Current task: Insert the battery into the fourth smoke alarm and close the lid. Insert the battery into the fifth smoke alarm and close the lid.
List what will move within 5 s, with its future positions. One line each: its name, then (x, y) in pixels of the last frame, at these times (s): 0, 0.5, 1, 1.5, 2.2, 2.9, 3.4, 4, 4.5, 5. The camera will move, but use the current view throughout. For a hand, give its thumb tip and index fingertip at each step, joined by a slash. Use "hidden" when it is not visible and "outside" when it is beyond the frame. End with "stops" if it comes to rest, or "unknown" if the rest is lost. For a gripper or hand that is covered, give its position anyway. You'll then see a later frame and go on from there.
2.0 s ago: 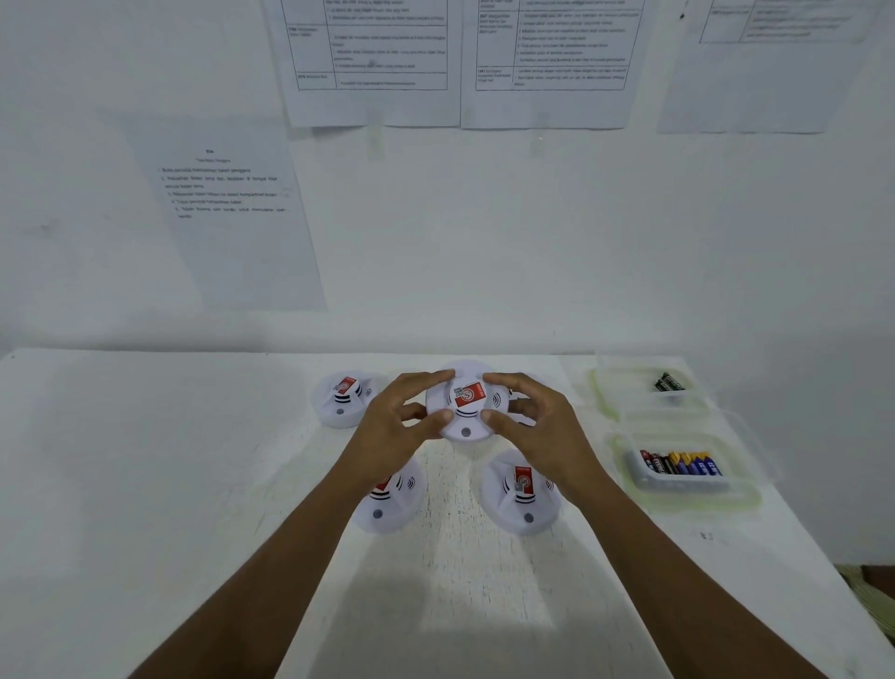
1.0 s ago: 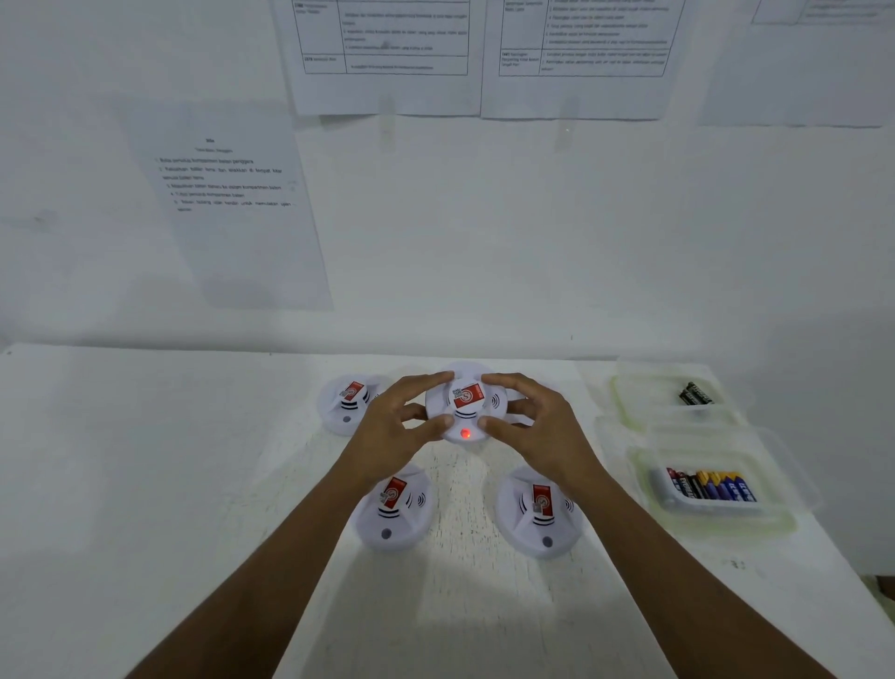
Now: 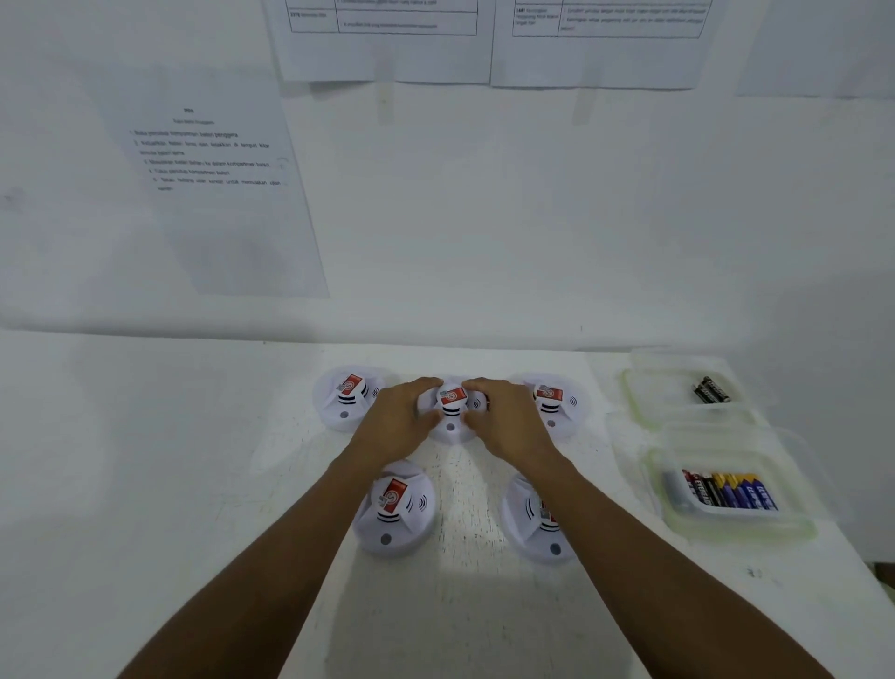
white round smoke alarm: (452, 409) (436, 399) stops
white round smoke alarm: (551, 406) (551, 406) (572, 404) (595, 432) (576, 457) (570, 444) (497, 417) (555, 431) (564, 453) (651, 486)
white smoke alarm back cover: hidden hidden hidden (560, 408) (545, 424) (547, 419) (564, 410) hidden hidden hidden
blue and yellow battery: hidden hidden hidden hidden hidden hidden (469, 386) (520, 392) (544, 409) (690, 425)
blue and yellow battery: hidden hidden hidden hidden hidden hidden (474, 396) (529, 400) (544, 413) (584, 433)
left hand: (440, 406)/(438, 375) (509, 415)/(503, 364) (540, 394)/(517, 360) (563, 465)/(533, 363) (554, 480)/(544, 386) (549, 472)/(544, 388) (495, 462)/(475, 370) (549, 474)/(538, 380) (550, 477)/(541, 395) (608, 514)/(590, 404)
right hand: (467, 412)/(456, 398) (574, 392)/(562, 374) (566, 426)/(579, 376) (588, 415)/(595, 391) (532, 455)/(554, 384) (540, 455)/(545, 390) (583, 386)/(566, 390) (517, 407)/(525, 391) (537, 424)/(541, 404) (684, 410)/(684, 397)

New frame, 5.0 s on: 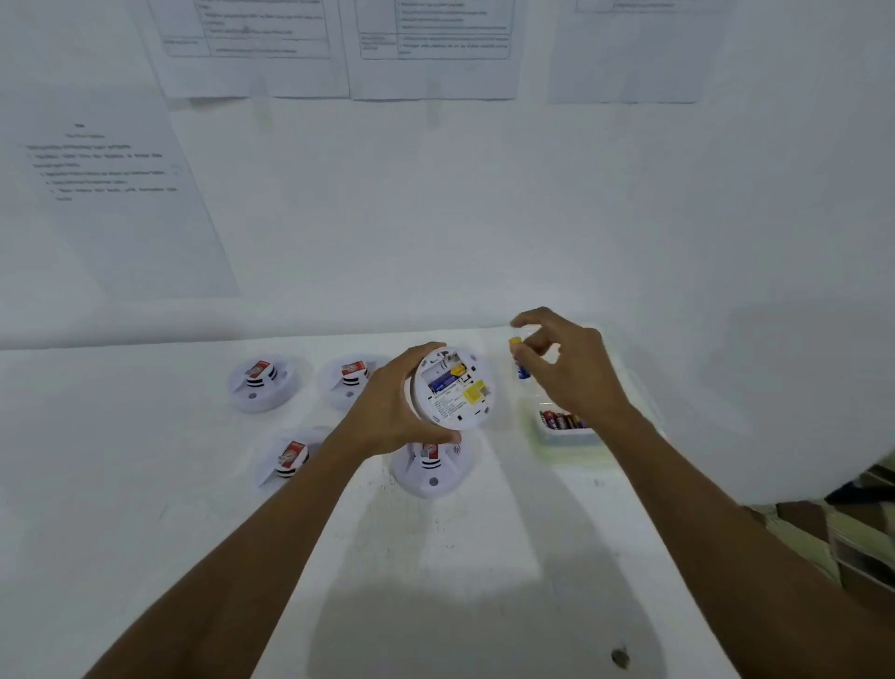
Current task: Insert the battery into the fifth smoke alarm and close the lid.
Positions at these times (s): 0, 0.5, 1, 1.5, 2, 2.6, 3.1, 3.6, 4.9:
white round smoke alarm: (452, 388) (525, 398) (542, 405) (536, 408) (528, 393) (523, 356) (507, 340) (496, 342) (486, 339)
blue and yellow battery: (519, 358) (619, 414) hidden hidden hidden hidden hidden hidden hidden
blue and yellow battery: (446, 378) (516, 387) (535, 393) (530, 397) (602, 389) (621, 416) (621, 416) (621, 416) hidden
black battery: (575, 350) (575, 350) (575, 350) (575, 350) (575, 350) (575, 350) (570, 348) (549, 340) (480, 331)
black battery: (578, 345) (578, 345) (578, 345) (578, 345) (578, 345) (578, 345) (578, 345) hidden (534, 350)
left hand: (461, 437)/(447, 353) (537, 451)/(521, 360) (557, 456)/(542, 371) (562, 450)/(544, 375) (542, 442)/(519, 357) (537, 402)/(517, 324) (518, 383)/(499, 309) (512, 382)/(490, 312) (498, 382)/(480, 311)
right hand: (514, 347)/(513, 337) (617, 396)/(614, 397) (569, 389)/(561, 391) (557, 383)/(559, 387) (602, 375)/(607, 374) (599, 335)/(592, 336) (572, 348)/(566, 337) (546, 338)/(551, 331) (526, 355)/(535, 351)

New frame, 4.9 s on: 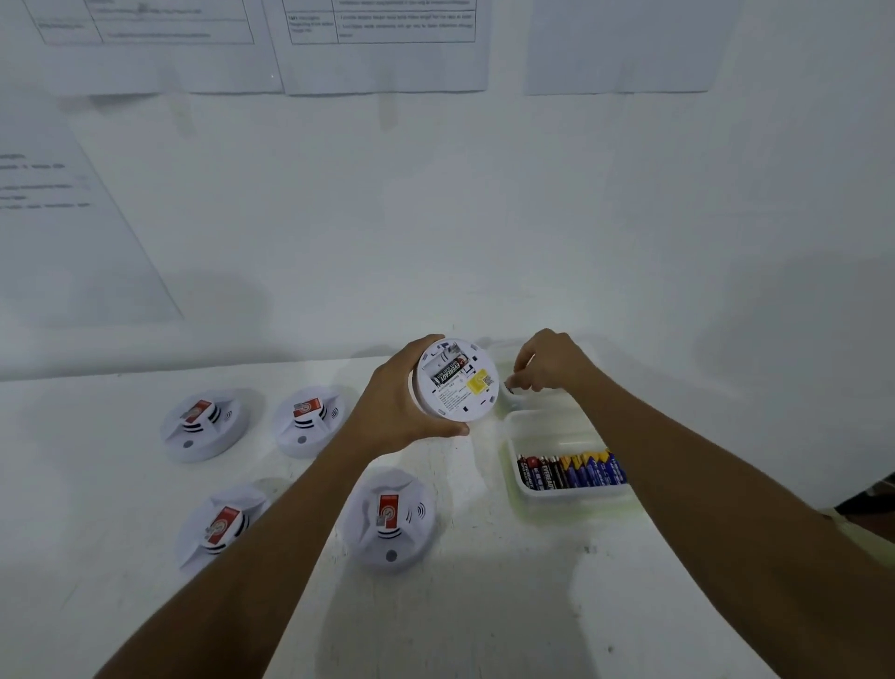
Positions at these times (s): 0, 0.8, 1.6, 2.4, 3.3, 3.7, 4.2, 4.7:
white round smoke alarm: (456, 379) (462, 389) (405, 416) (312, 418) (334, 438) (337, 443) (320, 433) (352, 442)
white smoke alarm back cover: hidden hidden hidden (402, 424) (336, 439) (339, 443) (320, 435) hidden
black battery: (449, 371) (455, 379) (409, 397) (308, 406) hidden hidden hidden hidden
black battery: (516, 385) (484, 340) (390, 392) (286, 401) hidden hidden hidden hidden
left hand: (469, 432)/(450, 345) (475, 441)/(457, 356) (426, 465)/(407, 374) (322, 477)/(308, 380) (356, 491)/(342, 400) (360, 497)/(343, 401) (354, 478)/(329, 383) (331, 435)/(330, 393)
right hand: (508, 388)/(519, 383) (491, 342)/(493, 333) (378, 402)/(405, 347) (408, 433)/(399, 402) (322, 456)/(349, 408) (325, 458)/(342, 413) (313, 423)/(339, 394) (373, 398)/(365, 390)

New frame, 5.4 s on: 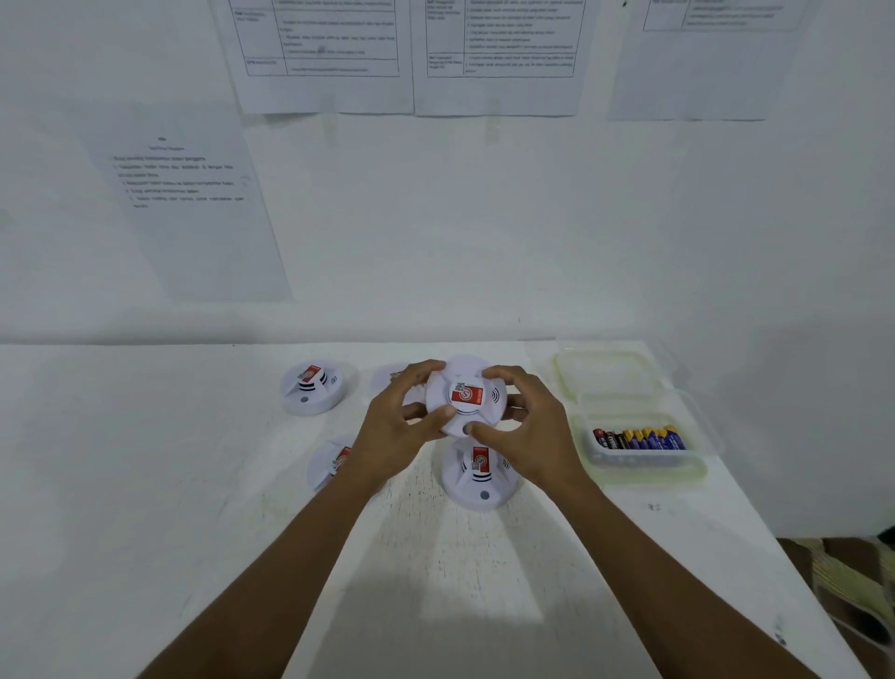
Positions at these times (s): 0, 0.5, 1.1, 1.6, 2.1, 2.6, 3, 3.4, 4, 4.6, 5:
white round smoke alarm: (466, 398) (480, 407) (488, 408) (490, 411) (494, 413) (497, 412) (495, 404) (492, 397) (491, 385) stops
left hand: (454, 407)/(441, 369) (465, 413)/(456, 377) (473, 415)/(466, 377) (473, 421)/(465, 381) (475, 423)/(469, 382) (481, 422)/(471, 378) (482, 416)/(469, 371) (478, 408)/(467, 366) (480, 396)/(468, 358) stops
right hand: (466, 425)/(484, 375) (480, 431)/(500, 383) (488, 433)/(510, 384) (503, 424)/(508, 385) (509, 427)/(514, 388) (512, 425)/(517, 386) (511, 416)/(515, 379) (507, 409)/(512, 374) (504, 396)/(509, 363) stops

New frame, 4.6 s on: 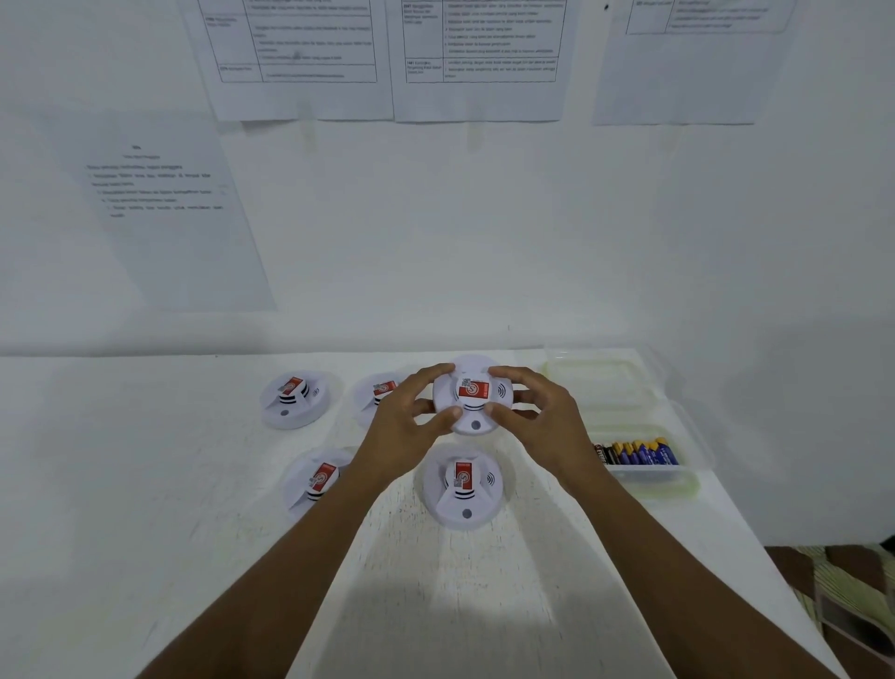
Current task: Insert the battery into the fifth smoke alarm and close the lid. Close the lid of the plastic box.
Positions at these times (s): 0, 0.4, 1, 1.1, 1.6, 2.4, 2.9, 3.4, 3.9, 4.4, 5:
clear plastic box of batteries: (635, 452) (635, 452) (635, 452) (635, 452) (635, 452) (630, 453) (602, 457) (629, 471) stops
clear lid with green rim: (640, 466) (640, 466) (640, 466) (640, 466) (640, 466) (632, 468) (681, 467) (728, 391) (641, 391) (624, 449) (623, 450)
left hand: (464, 406)/(453, 367) (461, 407)/(451, 365) (463, 406)/(458, 376) (464, 404)/(460, 379) (476, 402)/(469, 373) (626, 478)/(585, 393) (602, 495)/(556, 409) (627, 457)/(574, 393) (548, 398)/(555, 373) (574, 465)/(551, 425) (566, 457)/(552, 430)
right hand: (488, 404)/(491, 372) (485, 402)/(489, 370) (485, 405)/(487, 381) (488, 402)/(489, 381) (506, 384)/(496, 365) (715, 437)/(704, 423) (751, 463)/(757, 434) (812, 385)/(843, 342) (754, 391)/(751, 356) (705, 447)/(708, 410) (707, 446)/(699, 423)

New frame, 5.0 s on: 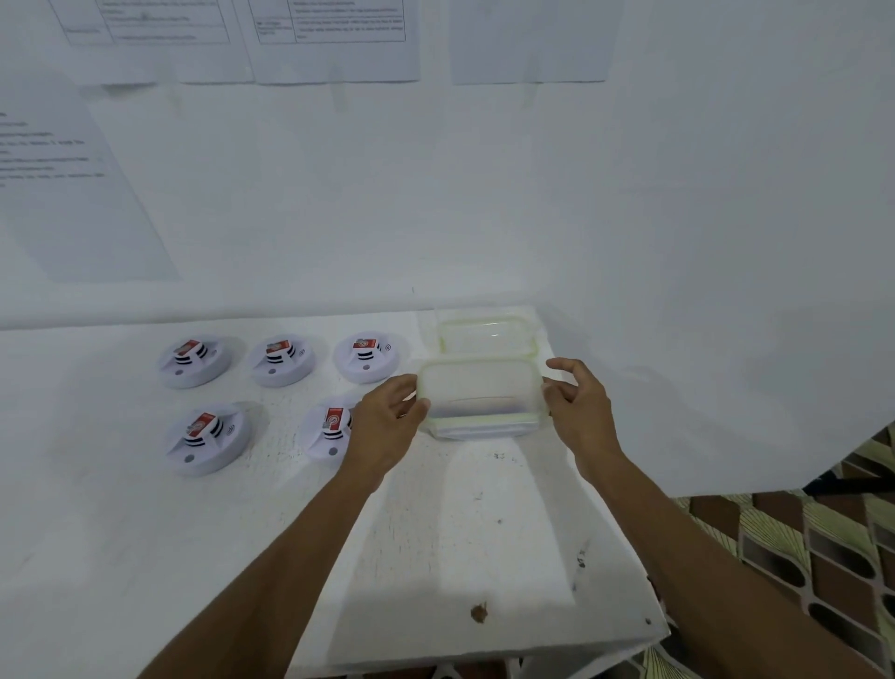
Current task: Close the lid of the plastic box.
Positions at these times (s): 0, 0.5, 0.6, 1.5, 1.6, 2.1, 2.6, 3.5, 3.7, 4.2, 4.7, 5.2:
clear lid with green rim: (488, 342) (488, 342) (488, 342) (488, 342) (488, 342) (488, 342) (491, 341) (500, 271) (481, 273) (477, 317) stops
left hand: (422, 397)/(416, 374) (464, 430)/(424, 361) (462, 432)/(423, 361) (462, 371)/(435, 340) (462, 371)/(435, 341) (470, 334)/(426, 297) (462, 335)/(432, 273) (441, 291)/(421, 262) (414, 284)/(405, 255) (427, 323)/(414, 303) (444, 333)/(423, 311) (450, 327)/(434, 309)
right hand: (553, 383)/(547, 363) (500, 429)/(525, 354) (501, 428)/(529, 358) (496, 378)/(509, 345) (496, 376)/(511, 345) (558, 322)/(561, 308) (533, 334)/(551, 322) (558, 242)/(579, 224) (546, 258)/(557, 237) (523, 315)/(529, 290) stops

